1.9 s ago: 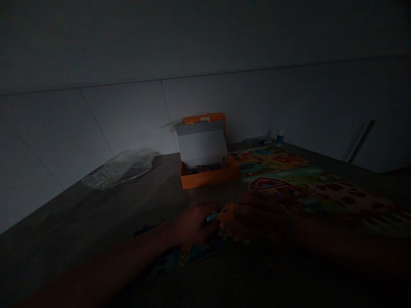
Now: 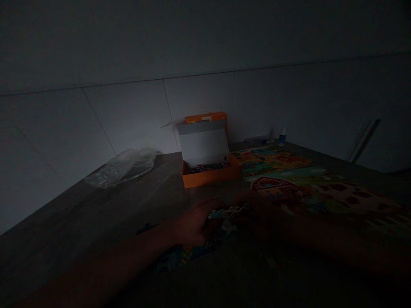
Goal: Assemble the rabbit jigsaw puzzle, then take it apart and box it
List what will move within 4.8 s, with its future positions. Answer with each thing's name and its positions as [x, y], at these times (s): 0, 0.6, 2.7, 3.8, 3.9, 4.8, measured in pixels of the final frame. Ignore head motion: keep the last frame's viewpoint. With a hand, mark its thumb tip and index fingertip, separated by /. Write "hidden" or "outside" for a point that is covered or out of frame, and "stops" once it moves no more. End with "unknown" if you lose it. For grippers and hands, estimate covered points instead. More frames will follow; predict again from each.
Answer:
bunch of jigsaw pieces: [230, 211] [230, 211] [263, 240] [223, 202] [221, 202] [227, 202]
left hand: [218, 222]/[228, 212] [219, 224]/[226, 207] [210, 222]/[224, 219] [220, 211]/[221, 206] [219, 209]/[220, 203] [221, 215]/[224, 199]
right hand: [239, 216]/[233, 206] [235, 216]/[230, 211] [273, 252]/[256, 218] [245, 236]/[256, 220] [241, 226]/[250, 215] [229, 206]/[224, 193]

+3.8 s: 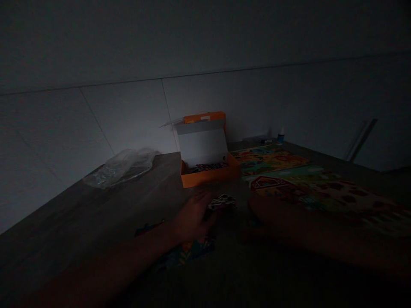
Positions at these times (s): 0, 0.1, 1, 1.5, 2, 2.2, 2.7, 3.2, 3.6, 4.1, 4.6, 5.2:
teal leaf-patterned jigsaw pieces: [186, 251] [186, 251] [186, 251] [176, 245] [199, 227] [199, 220] [199, 220] [197, 219] [195, 219] [195, 219] [198, 218] [199, 220]
left hand: [219, 211]/[219, 205] [218, 209]/[219, 203] [220, 215]/[223, 198] [152, 254]/[169, 215] [198, 237]/[203, 199] [189, 207]/[190, 205] [192, 214]/[186, 207] [186, 202]/[186, 196] [184, 210]/[189, 197] [186, 203]/[186, 199] [188, 204]/[191, 209] [194, 227]/[200, 205]
right hand: [244, 236]/[255, 219] [240, 226]/[249, 214] [227, 206]/[223, 193] [220, 156]/[221, 156] [226, 247]/[215, 210] [228, 234]/[216, 203] [225, 231]/[215, 197] [211, 196]/[207, 182] [206, 212]/[195, 204] [200, 224]/[186, 218] [205, 205]/[198, 201] [205, 215]/[196, 214]

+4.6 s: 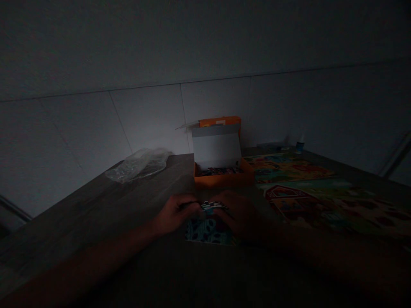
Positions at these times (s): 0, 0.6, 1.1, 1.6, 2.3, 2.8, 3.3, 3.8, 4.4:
teal leaf-patterned jigsaw pieces: [209, 221] [210, 223] [208, 223] [211, 225] [209, 230] [216, 226] [219, 216] [210, 219] [220, 210]
left hand: [201, 205]/[203, 212] [205, 229]/[212, 209] [203, 205]/[199, 203] [206, 231]/[206, 218] [194, 243]/[195, 226] [204, 218]/[207, 214] [202, 235]/[202, 221] [196, 222]/[196, 214] [216, 234]/[214, 215]
right hand: [218, 209]/[211, 204] [217, 219]/[208, 217] [219, 219]/[211, 215] [222, 214]/[210, 205] [216, 225]/[202, 218] [218, 220]/[219, 215] [226, 207]/[218, 197] [220, 215]/[211, 209] [224, 204]/[218, 192]

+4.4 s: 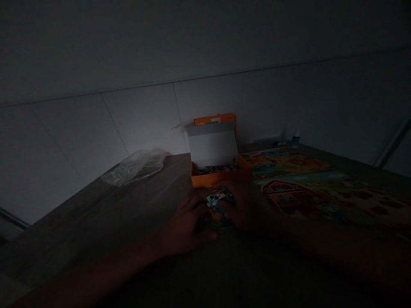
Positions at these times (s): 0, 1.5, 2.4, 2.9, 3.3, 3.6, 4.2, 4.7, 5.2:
teal leaf-patterned jigsaw pieces: [218, 208] [214, 218] [215, 209] [215, 207] [215, 211] [217, 211] [214, 212] [211, 206] [211, 206]
left hand: [215, 233]/[213, 214] [206, 212]/[207, 219] [211, 219]/[211, 215] [210, 218]/[213, 205] [210, 220]/[214, 210] [217, 234]/[215, 212] [204, 225]/[206, 212] [205, 217]/[207, 207] [203, 213]/[208, 203]
right hand: [222, 202]/[216, 190] [215, 223]/[212, 214] [220, 220]/[214, 204] [221, 217]/[217, 206] [221, 216]/[215, 207] [220, 214]/[217, 205] [218, 220]/[213, 205] [217, 216]/[209, 201] [216, 214]/[209, 201]

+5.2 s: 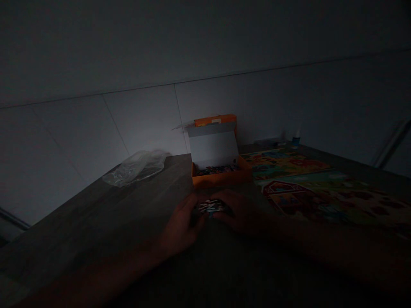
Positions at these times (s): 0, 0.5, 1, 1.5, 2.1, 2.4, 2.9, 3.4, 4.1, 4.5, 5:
right hand: [216, 214]/[210, 202] [217, 210]/[209, 198] [222, 211]/[215, 205] [219, 210]/[210, 199] [218, 207]/[216, 210] [220, 209]/[220, 217] [219, 206]/[218, 210] [220, 204]/[216, 210] [218, 209]/[217, 208] [218, 208]/[214, 211] [220, 212]/[210, 212]

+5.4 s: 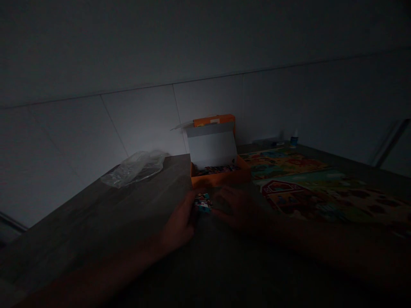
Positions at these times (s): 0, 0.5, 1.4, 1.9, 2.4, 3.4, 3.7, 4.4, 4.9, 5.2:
teal leaf-patterned jigsaw pieces: [204, 203] [205, 203] [206, 205] [207, 204] [205, 203] [206, 203] [206, 203] [205, 205] [208, 213] [208, 211]
left hand: [198, 208]/[206, 194] [200, 206]/[205, 195] [202, 208]/[209, 197] [203, 208]/[211, 198] [202, 208]/[208, 192] [203, 208]/[210, 198] [202, 207]/[208, 202] [202, 207]/[208, 194] [208, 223]/[215, 192] [211, 223]/[214, 191]
right hand: [216, 209]/[214, 203] [216, 214]/[216, 212] [216, 215]/[207, 201] [217, 213]/[209, 198] [217, 210]/[215, 200] [217, 208]/[211, 196] [217, 209]/[218, 209] [216, 209]/[214, 211] [216, 215]/[217, 217] [217, 215]/[215, 212]

